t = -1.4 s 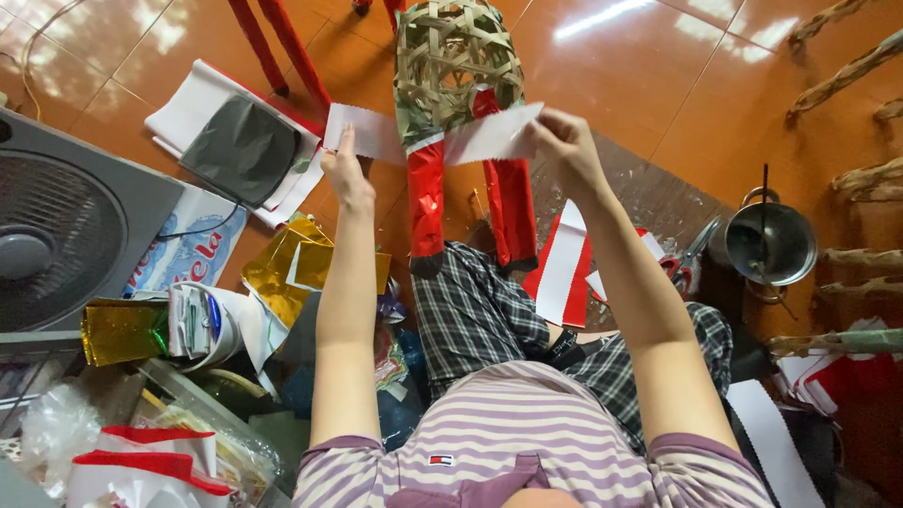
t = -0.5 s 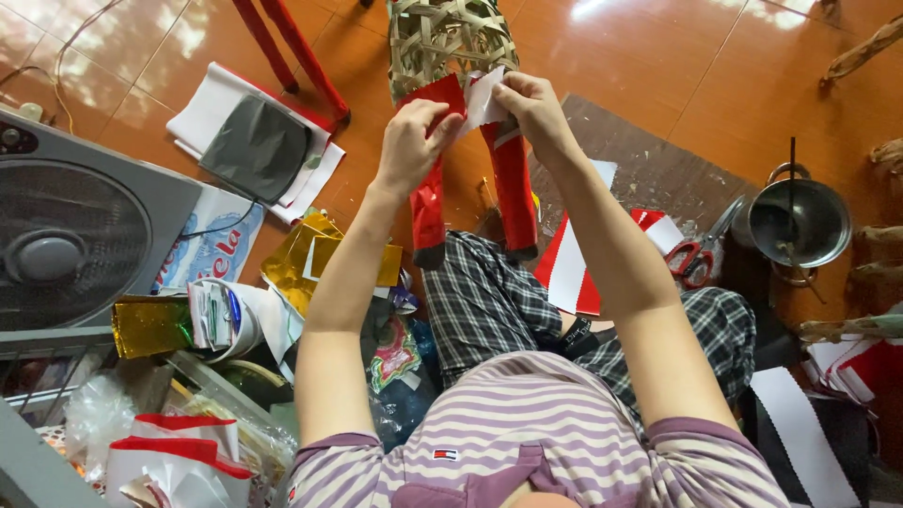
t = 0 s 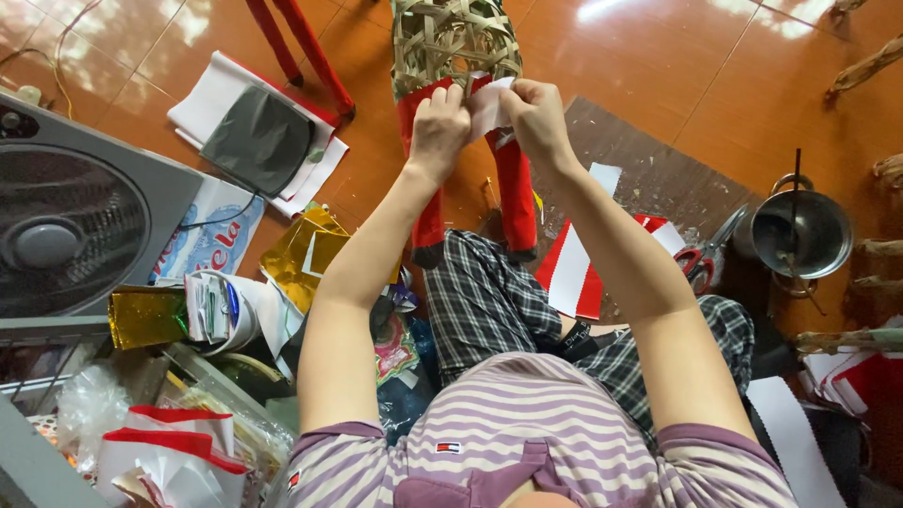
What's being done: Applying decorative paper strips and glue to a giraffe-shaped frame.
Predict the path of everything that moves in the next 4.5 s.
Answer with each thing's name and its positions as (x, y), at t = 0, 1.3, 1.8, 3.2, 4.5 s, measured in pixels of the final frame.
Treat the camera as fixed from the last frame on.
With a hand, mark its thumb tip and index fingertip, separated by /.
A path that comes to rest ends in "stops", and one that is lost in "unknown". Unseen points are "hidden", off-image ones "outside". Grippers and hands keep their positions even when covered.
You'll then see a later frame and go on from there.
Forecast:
woven bamboo giraffe frame with red legs: (459, 82) (455, 82) (456, 80) (465, 179) (465, 179)
red paper strip with white back: (454, 102) (413, 100) (420, 104) (424, 127) (424, 127)
wooden glue brush: (807, 288) (807, 288) (807, 288) (807, 288) (810, 308)
left hand: (453, 111)/(453, 117) (386, 81)/(393, 85) (397, 89)/(392, 75) (364, 184)/(377, 179) (547, 305)/(553, 295)
right hand: (505, 96)/(505, 115) (431, 96)/(429, 82) (435, 101)/(431, 88) (506, 185)/(501, 134) (747, 267)/(766, 256)

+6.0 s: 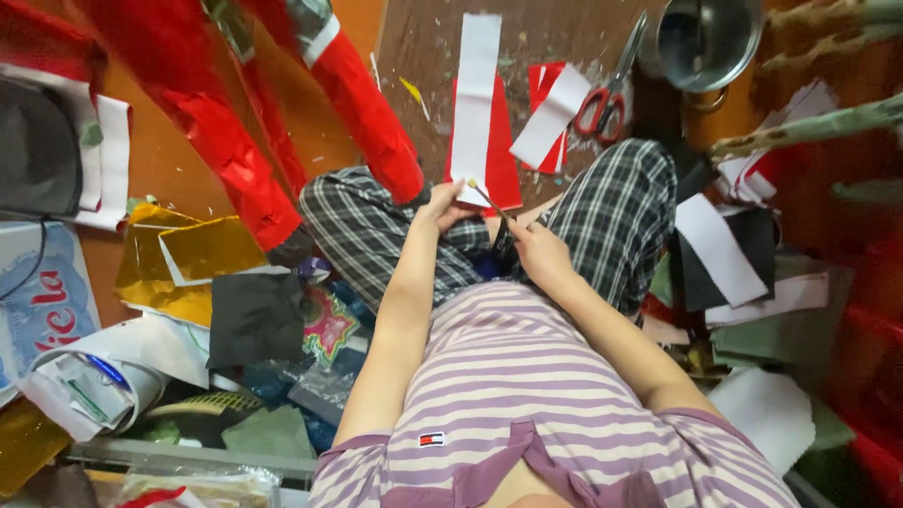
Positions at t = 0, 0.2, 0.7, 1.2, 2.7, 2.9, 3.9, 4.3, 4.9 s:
woven bamboo giraffe frame with red legs: (240, 78) (240, 78) (240, 78) (240, 78) (240, 78) (240, 78) (224, 44) (201, 32) (119, 95)
red paper strip with white back: (148, 49) (148, 49) (148, 49) (148, 49) (148, 49) (148, 49) (167, 64) (155, 62) (96, 105)
red paper strip with white back: (474, 106) (475, 131) (489, 129) (498, 128) (471, 159) (519, 170) (512, 176) (379, 198) (320, 129)
wooden glue brush: (494, 207) (513, 220) (541, 158) (494, 72) (739, 112) stops
left hand: (462, 178)/(465, 178) (459, 177)/(466, 177) (463, 182)/(470, 181) (465, 203)/(471, 201) (498, 139)/(498, 129) (428, 137)/(446, 133) (416, 173)/(375, 134) (391, 168)/(420, 140) (296, 83)/(320, 99)
right hand: (520, 242)/(506, 219) (539, 257)/(525, 238) (566, 202)/(554, 184) (503, 117)/(493, 100) (514, 150)/(512, 152) (561, 116)/(561, 120) (528, 140)/(526, 142) (453, 134)/(449, 132) (448, 36)/(449, 61)

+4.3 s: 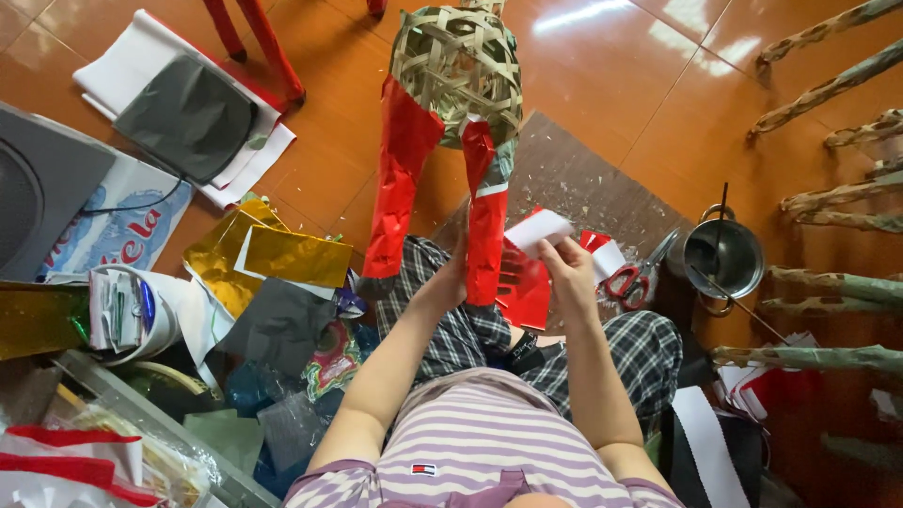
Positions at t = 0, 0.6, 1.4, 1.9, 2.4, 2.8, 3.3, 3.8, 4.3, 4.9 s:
woven bamboo giraffe frame with red legs: (449, 120) (470, 126) (470, 126) (470, 126) (470, 126) (470, 126) (470, 126) (470, 126) (457, 111) (474, 119)
red paper strip with white back: (409, 123) (427, 126) (427, 126) (427, 126) (427, 126) (427, 126) (427, 126) (427, 126) (407, 125) (420, 125)
red paper strip with white back: (536, 231) (523, 179) (469, 160) (463, 161) (465, 142) (458, 170) (454, 142) (488, 115) (483, 128) (474, 137)
left hand: (475, 253)/(508, 242) (442, 172)/(454, 187) (462, 171)/(475, 168) (451, 180)/(471, 184) (442, 171)/(461, 157) (438, 175)/(459, 160) (460, 150)/(458, 159) (503, 132)/(500, 83) (502, 167)/(444, 130) (503, 172)/(447, 125)
right hand: (541, 244)/(538, 241) (572, 182)/(565, 196) (474, 160)/(489, 181) (460, 151)/(473, 169) (469, 186)/(465, 150) (455, 192)/(486, 195) (510, 178)/(491, 148) (501, 151)/(500, 149) (527, 127)/(514, 134) (512, 128)/(503, 142)

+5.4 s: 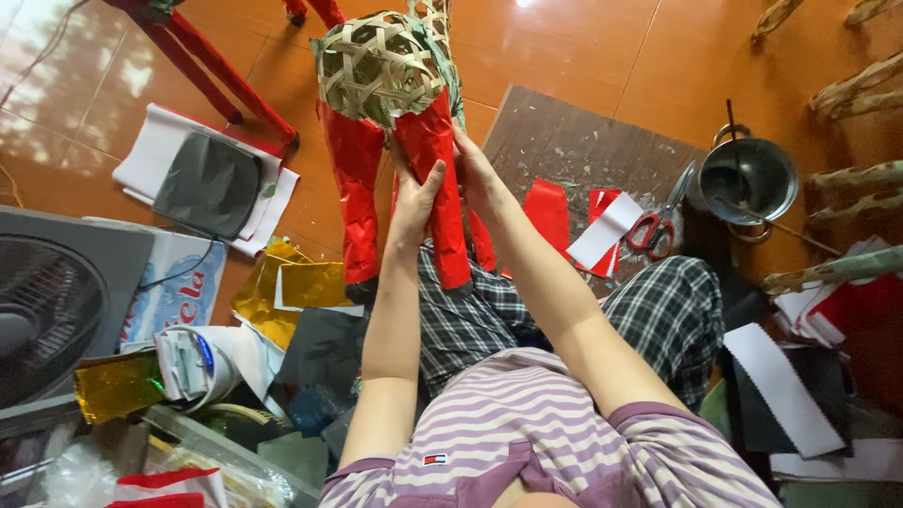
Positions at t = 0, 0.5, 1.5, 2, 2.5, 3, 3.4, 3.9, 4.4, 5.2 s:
woven bamboo giraffe frame with red legs: (395, 124) (397, 123) (409, 119) (419, 119) (418, 125) (389, 136) (409, 148) stops
red paper strip with white back: (353, 141) (358, 139) (367, 138) (376, 142) (374, 148) (359, 144) stops
red paper strip with white back: (426, 134) (441, 134) (441, 134) (442, 138) (443, 141) (427, 158) (426, 142) stops
bunch of red paper strips with white backs: (546, 222) (546, 222) (546, 222) (546, 222) (546, 222) (546, 222) (546, 222) (533, 244) (533, 247) (524, 238)
left hand: (448, 159)/(392, 134) (460, 158)/(395, 130) (471, 158)/(398, 128) (472, 167)/(403, 132) (466, 172)/(398, 141) (473, 180)/(398, 148) (441, 218)/(462, 213) (519, 278)/(506, 266) (520, 281)/(506, 275) (507, 263)/(505, 251)
right hand: (455, 107)/(440, 141) (477, 112)/(471, 99) (460, 126)/(463, 123) (467, 116)/(452, 123) (470, 133)/(470, 94) (408, 132)/(425, 53) (520, 147)/(537, 128) (543, 282)/(555, 268) (534, 279)/(558, 273) (535, 260)/(542, 232)

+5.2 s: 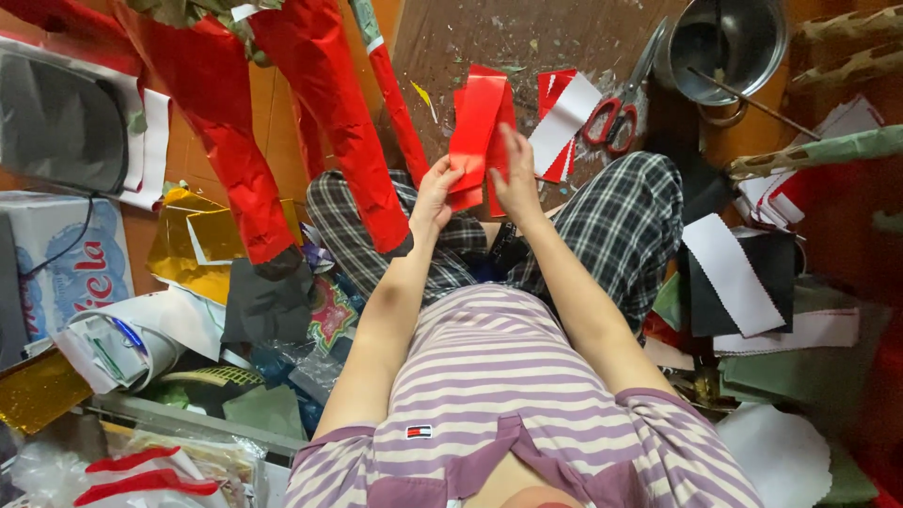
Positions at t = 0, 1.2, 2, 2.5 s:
wooden glue brush: (755, 104) (740, 72) (482, 109) (493, 195)
left hand: (464, 166)/(460, 151) (471, 170)/(468, 159) (474, 183)/(460, 169) (478, 178)/(468, 172)
right hand: (495, 160)/(499, 126) (772, 85)/(774, 85) (525, 141)/(508, 125) (525, 230)/(518, 210)

